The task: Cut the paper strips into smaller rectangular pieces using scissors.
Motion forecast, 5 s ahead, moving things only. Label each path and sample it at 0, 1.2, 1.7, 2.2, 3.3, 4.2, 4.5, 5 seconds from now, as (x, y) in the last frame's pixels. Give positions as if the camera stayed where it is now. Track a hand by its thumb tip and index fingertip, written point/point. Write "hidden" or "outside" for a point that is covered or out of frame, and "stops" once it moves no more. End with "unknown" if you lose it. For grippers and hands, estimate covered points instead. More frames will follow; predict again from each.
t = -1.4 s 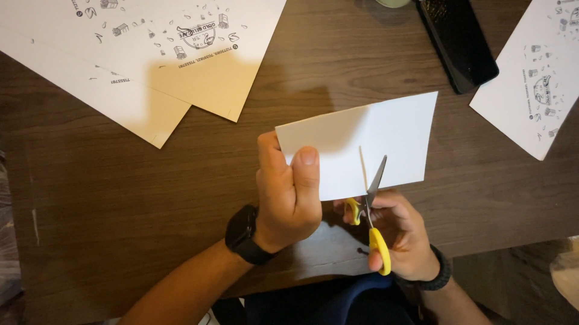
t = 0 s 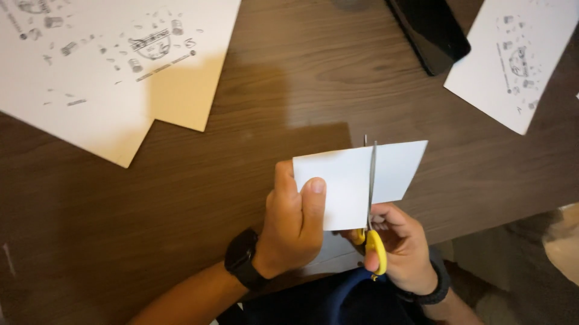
yellow-handled scissors: (370, 215) (369, 215) (376, 211) (380, 185) (370, 196) stops
stack of white paper cards: (344, 185) (345, 188) (350, 194) (299, 171) (304, 161) (330, 164) (323, 170) (336, 167)
narrow white paper offcut: (400, 170) (396, 174) (405, 180) hidden (419, 120) hidden hidden hidden
left hand: (316, 182)/(310, 171) (325, 182)/(320, 182) (331, 185)/(326, 185) (281, 170)/(276, 155) (290, 156)/(285, 152) (310, 178)/(303, 156) (304, 176)/(297, 167) (305, 178)/(306, 172)
right hand: (369, 265)/(359, 218) (372, 254)/(358, 222) (376, 245)/(366, 225) (387, 203)/(389, 191) (469, 97)/(439, 81) (341, 163)/(339, 123) (349, 161)/(345, 134) (368, 157)/(360, 122)

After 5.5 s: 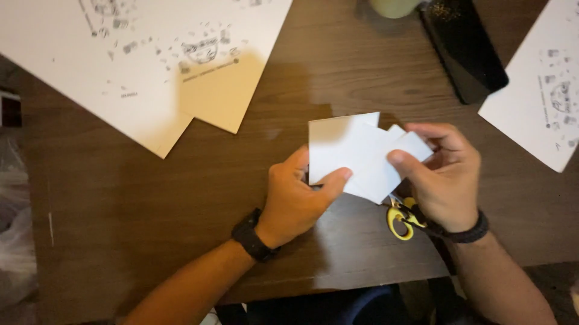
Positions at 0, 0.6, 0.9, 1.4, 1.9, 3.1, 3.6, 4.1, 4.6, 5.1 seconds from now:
stack of white paper cards: (353, 155) (354, 152) (361, 164) (341, 162) (328, 155) (332, 153) (332, 155) (340, 151) (319, 118) (331, 126)
bunch of small paper pieces: outside outside outside outside outside outside outside (552, 191) (383, 144) (416, 140)
left hand: (345, 172)/(338, 153) (336, 167)/(326, 140) (357, 191)/(341, 176) (345, 182)/(324, 152) (336, 174)/(313, 140) (340, 174)/(316, 143) (340, 175)/(318, 144) (343, 171)/(322, 143) (330, 144)/(338, 136) (338, 151)/(349, 146)
right hand: (392, 154)/(411, 129) (409, 147)/(437, 135) (374, 163)/(400, 125) outside outside outside outside (544, 213)/(566, 194) (384, 173)/(385, 136) (512, 136)/(527, 130)

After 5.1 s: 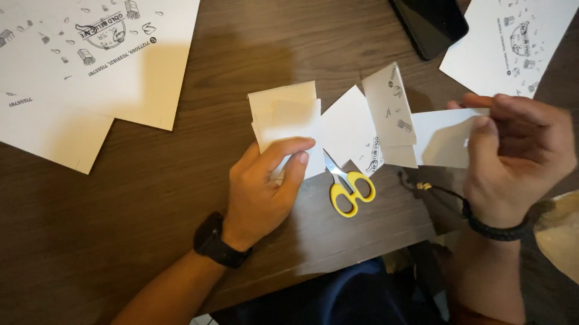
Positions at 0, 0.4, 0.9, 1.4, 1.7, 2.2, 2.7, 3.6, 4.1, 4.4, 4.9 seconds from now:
stack of white paper cards: (288, 126) (306, 141) (275, 119) (315, 145) (325, 137) (326, 131) (320, 133) (297, 136) (328, 151) (297, 142) (290, 137)
bunch of small paper pieces: (385, 126) (358, 95) (358, 95) (358, 95) (358, 95) (358, 95) (358, 95) (358, 95) (358, 95) (358, 95) (376, 120)
left hand: (299, 154)/(311, 146) (313, 168)/(314, 141) (293, 150)/(265, 112) (322, 174)/(263, 112) (305, 153)/(290, 134) (298, 151)/(280, 128) (284, 147)/(274, 131) (284, 145)/(264, 137) (311, 166)/(292, 139) (307, 158)/(280, 125) (303, 154)/(282, 121)
right hand: (487, 110)/(503, 103) (396, 207)/(377, 195) (380, 127)/(432, 72) (346, 171)/(383, 99) (346, 152)/(367, 115) (377, 134)/(400, 114) (373, 138)/(397, 120) (407, 138)/(430, 116) (379, 133)/(388, 111) (383, 114)/(401, 78) (385, 129)/(432, 69)

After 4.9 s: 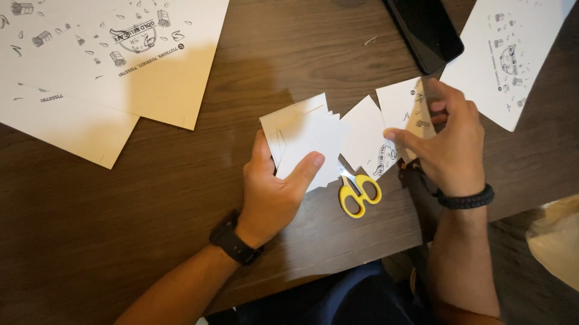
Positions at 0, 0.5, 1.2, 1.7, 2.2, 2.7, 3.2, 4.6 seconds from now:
stack of white paper cards: (303, 140) (313, 137) (319, 149) (345, 158) (321, 145) (321, 167) (327, 175) (326, 182)
bunch of small paper pieces: (380, 128) (377, 135) (377, 135) (377, 135) (377, 135) (373, 140) (378, 142) (388, 150)
left hand: (315, 156)/(295, 125) (324, 169)/(299, 141) (314, 156)/(299, 134) (328, 171)/(302, 148) (303, 149)/(278, 122) (306, 147)/(280, 132) (313, 150)/(286, 133) (306, 151)/(278, 141)
right hand: (387, 137)/(430, 84) (321, 186)/(320, 153) (421, 136)/(450, 102) (380, 144)/(384, 130) (359, 161)/(397, 129) (357, 162)/(400, 129) (437, 146)/(457, 112) (383, 165)/(412, 135)

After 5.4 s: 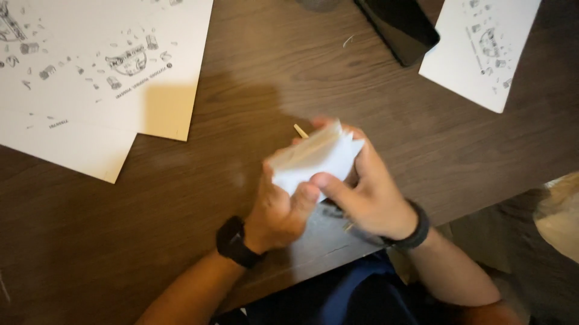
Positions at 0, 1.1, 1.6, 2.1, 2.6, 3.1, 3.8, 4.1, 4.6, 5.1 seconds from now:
yellow-handled scissors: (327, 204) (327, 204) (327, 204) (327, 204) (327, 204) (327, 204) (318, 177) (314, 182) (343, 207) (308, 218)
stack of white paper cards: (315, 161) (442, 121) outside outside outside outside hidden hidden hidden hidden
long printed paper sheet: (479, 49) (479, 49) (479, 49) (479, 49) (518, 17) (396, 29) (157, 104) (135, 110) (126, 121) (177, 120)
left hand: (310, 191)/(300, 151) (356, 129)/(371, 109) (423, 132)/(432, 80) (248, 146)/(247, 119) (247, 157)/(241, 130) (288, 297)/(260, 143) (133, 141)/(90, 110) (94, 144)/(39, 123) (42, 154)/outside (107, 144)/(26, 121)
right hand: (317, 179)/(322, 133) (385, 134)/(391, 108) outside (570, 78)/outside (515, 82)/outside (376, 227)/(355, 214) (329, 208)/(328, 179) (317, 208)/(313, 176) (338, 252)/(334, 203) (312, 267)/(298, 206)

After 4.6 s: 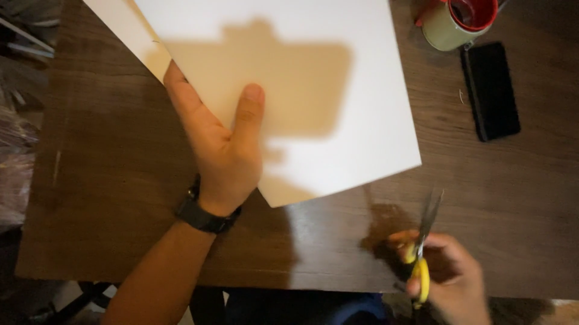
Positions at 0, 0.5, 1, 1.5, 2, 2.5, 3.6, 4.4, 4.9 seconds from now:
yellow-handled scissors: (420, 248) (397, 245) (395, 240) (449, 199) stops
long printed paper sheet: (299, 90) (352, 109) (352, 114) (337, 105) (306, 165) (332, 193) (309, 208) (317, 216) (244, 284)
left hand: (250, 89)/(187, 45) (313, 107)/(263, 57) (313, 110)/(265, 59) (302, 118)/(269, 74) (330, 264)/(289, 232) (272, 177)/(308, 125) (305, 227)/(296, 203) (301, 237)/(297, 206) (241, 317)/(203, 295)
right hand: (409, 290)/(418, 241) (402, 294)/(392, 230) (398, 289)/(395, 226) (452, 225)/(457, 199) (409, 243)/(430, 194) (413, 203)/(417, 173) (367, 259)/(371, 232) (364, 267)/(365, 246) (311, 288)/(303, 260)

